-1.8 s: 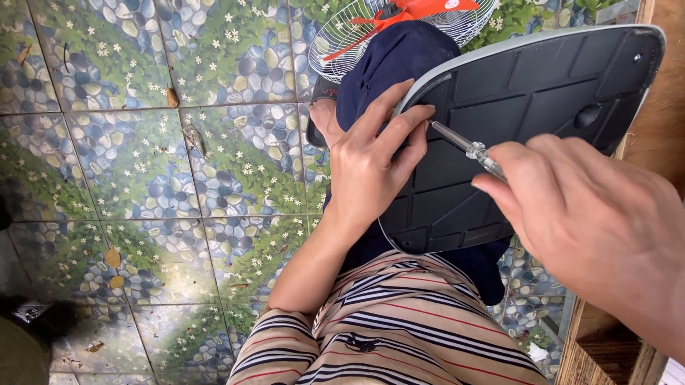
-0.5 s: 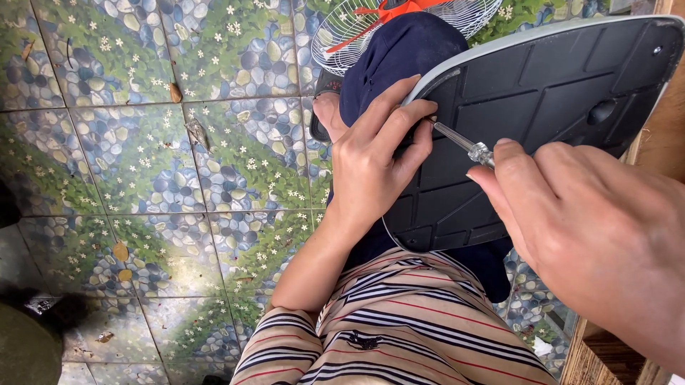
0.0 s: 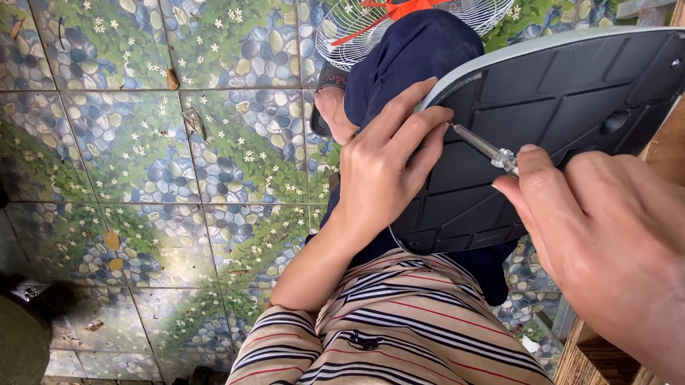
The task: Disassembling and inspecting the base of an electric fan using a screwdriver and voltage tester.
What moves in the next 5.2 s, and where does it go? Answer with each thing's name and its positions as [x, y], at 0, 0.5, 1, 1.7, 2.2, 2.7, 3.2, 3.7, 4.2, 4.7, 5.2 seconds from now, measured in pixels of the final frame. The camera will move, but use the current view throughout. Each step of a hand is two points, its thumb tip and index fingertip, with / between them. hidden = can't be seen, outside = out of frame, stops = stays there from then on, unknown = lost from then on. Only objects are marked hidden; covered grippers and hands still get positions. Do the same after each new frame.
black plastic fan base with grey rim: [530, 134] [526, 138] [527, 143] [523, 142] [526, 145] [529, 147] [528, 144] [550, 128] [571, 105] [552, 102] [564, 103]
clear voltage tester screwdriver: [504, 160] [494, 160] [512, 155] [501, 140] [501, 161] [488, 162] [511, 146] [629, 166] [589, 169] [585, 146] [571, 154]
left hand: [440, 120]/[445, 116] [432, 129]/[416, 79] [428, 132]/[428, 84] [428, 133]/[424, 87] [429, 135]/[429, 87] [434, 130]/[435, 86] [438, 129]/[430, 75] [433, 100]/[435, 99] [407, 97]/[404, 94] [397, 114]/[394, 117] [415, 105]/[420, 101]
right hand: [497, 193]/[527, 158] [549, 178]/[518, 161] [545, 170]/[535, 150] [580, 149]/[532, 125] [496, 184]/[534, 160] [480, 181]/[545, 226] [522, 175]/[539, 154] [640, 196]/[644, 161] [603, 202]/[607, 159] [618, 172]/[572, 146] [603, 184]/[574, 150]

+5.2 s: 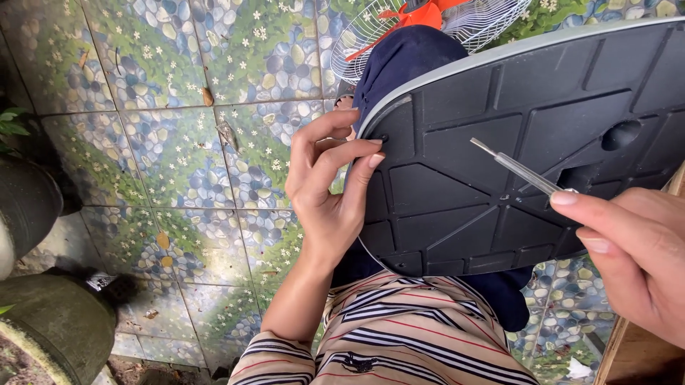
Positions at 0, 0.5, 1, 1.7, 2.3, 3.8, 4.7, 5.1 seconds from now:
black plastic fan base with grey rim: [524, 150] [548, 144] [558, 141] [556, 153] [560, 157] [487, 184] [490, 178] [490, 177]
clear voltage tester screwdriver: [557, 192] [541, 184] [538, 180] [544, 177] [540, 176] [457, 190] [449, 179] [414, 184]
small silver screw: hidden hidden [388, 132] hidden hidden [373, 152] [373, 149] [365, 151]
left hand: [372, 150]/[376, 147] [375, 140]/[379, 137] [387, 136]/[362, 86] [390, 142]/[400, 117] [394, 142]/[401, 127] [354, 162]/[364, 141] [365, 156]/[361, 127] [363, 153]/[364, 125]
right hand: [594, 227]/[558, 189] [583, 214]/[559, 183] [579, 203]/[551, 178] [574, 202]/[548, 171] [564, 197]/[542, 168] [497, 199]/[482, 195] [479, 188]/[468, 180] [414, 221]/[459, 198]

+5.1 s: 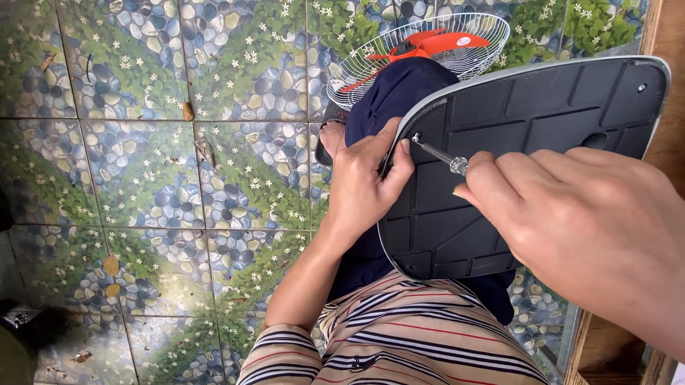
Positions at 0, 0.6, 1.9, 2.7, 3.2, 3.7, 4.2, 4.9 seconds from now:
clear voltage tester screwdriver: [459, 165] [467, 159] [480, 164] [476, 166] [468, 170] [471, 174] [471, 165] [462, 178]
left hand: [403, 145]/[404, 121] [401, 143]/[412, 113] [408, 143]/[417, 139] [402, 144]/[424, 136] [406, 142]/[424, 139] [407, 141]/[422, 140] stops
right hand: [459, 195]/[498, 174] [470, 179]/[519, 184] [496, 169]/[517, 185] [473, 186]/[540, 207] [463, 192]/[535, 224] [482, 206]/[508, 189] [500, 177]/[518, 178] [455, 208]/[502, 206]

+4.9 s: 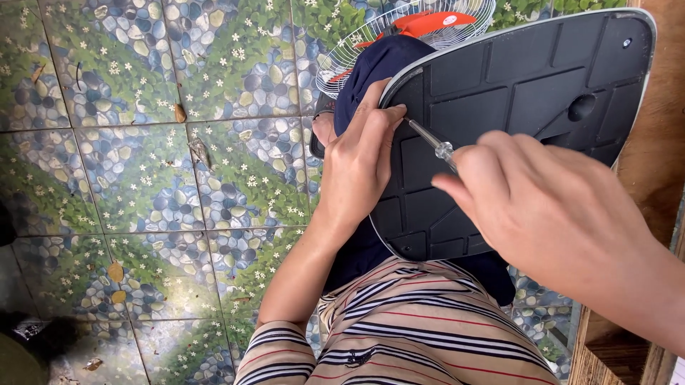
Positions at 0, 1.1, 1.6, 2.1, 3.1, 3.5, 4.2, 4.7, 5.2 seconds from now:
clear voltage tester screwdriver: [444, 151] [444, 144] [441, 141] [438, 153] [458, 146] [453, 153] [455, 127] [453, 142] [503, 143]
right hand: [440, 183]/[486, 176] [439, 178]/[497, 160] [446, 174]/[502, 159] [480, 167]/[472, 175] [490, 165]/[491, 158] [475, 181]/[478, 160] [465, 145]/[515, 142] [485, 172]/[499, 143] [506, 161]/[517, 131]

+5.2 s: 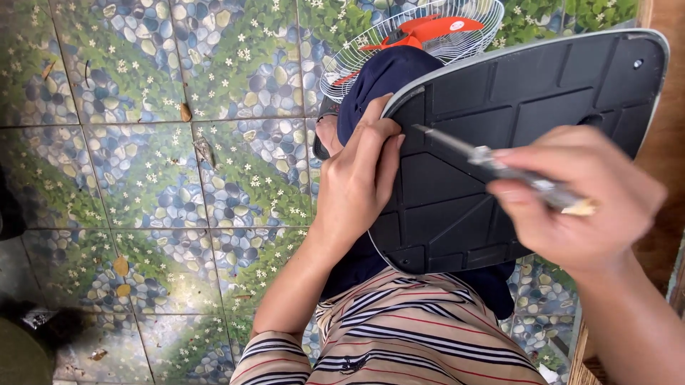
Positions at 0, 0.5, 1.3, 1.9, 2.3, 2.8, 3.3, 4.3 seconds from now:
black plastic fan base with grey rim: [508, 148] [531, 132] [521, 134] [479, 146] [441, 145] [448, 152] [464, 150] [485, 152]
clear voltage tester screwdriver: [498, 166] [565, 152] [526, 159] [633, 243] [575, 235] [555, 250] [559, 240] [560, 242]
left hand: [391, 138]/[394, 136] [396, 125]/[399, 126] [363, 146]/[383, 136] [364, 126]/[352, 128] [391, 170]/[367, 169] [512, 249]/[526, 251] [540, 244]/[554, 245] [533, 236]/[534, 238]
right hand: [499, 185]/[512, 154] [630, 132]/[579, 139] [561, 143]/[528, 150] [626, 229]/[598, 243] [573, 235]/[576, 218] [537, 242]/[533, 224] [546, 232]/[541, 208] [544, 233]/[545, 209]

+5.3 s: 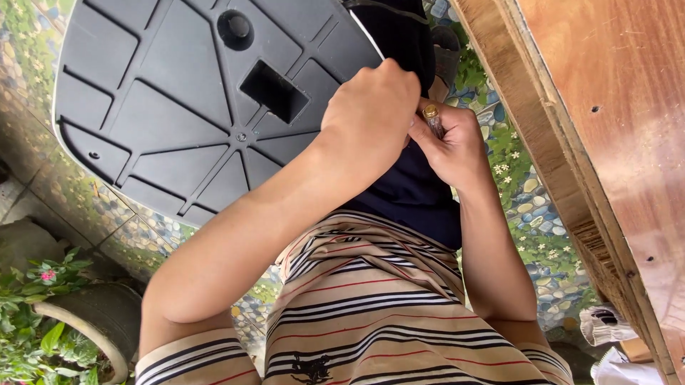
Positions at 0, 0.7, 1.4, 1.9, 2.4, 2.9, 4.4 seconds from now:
black plastic fan base with grey rim: [223, 96] [214, 101] [218, 113] [215, 117] [214, 122] [214, 124] [197, 143]
clear voltage tester screwdriver: [433, 120] [427, 117] [474, 179] [435, 174] [428, 170] [430, 171] [439, 169]
left hand: [374, 128]/[391, 119] [365, 118]/[392, 108] [377, 149]/[392, 118] [373, 151]/[392, 115] [367, 145]/[388, 118] [369, 145]/[387, 119] [422, 183]/[417, 171]
right hand: [405, 115]/[428, 141] [401, 115]/[427, 144] [460, 185]/[468, 175] [453, 186]/[461, 163] [444, 182]/[452, 158] [446, 182]/[458, 158] [432, 180]/[461, 154]

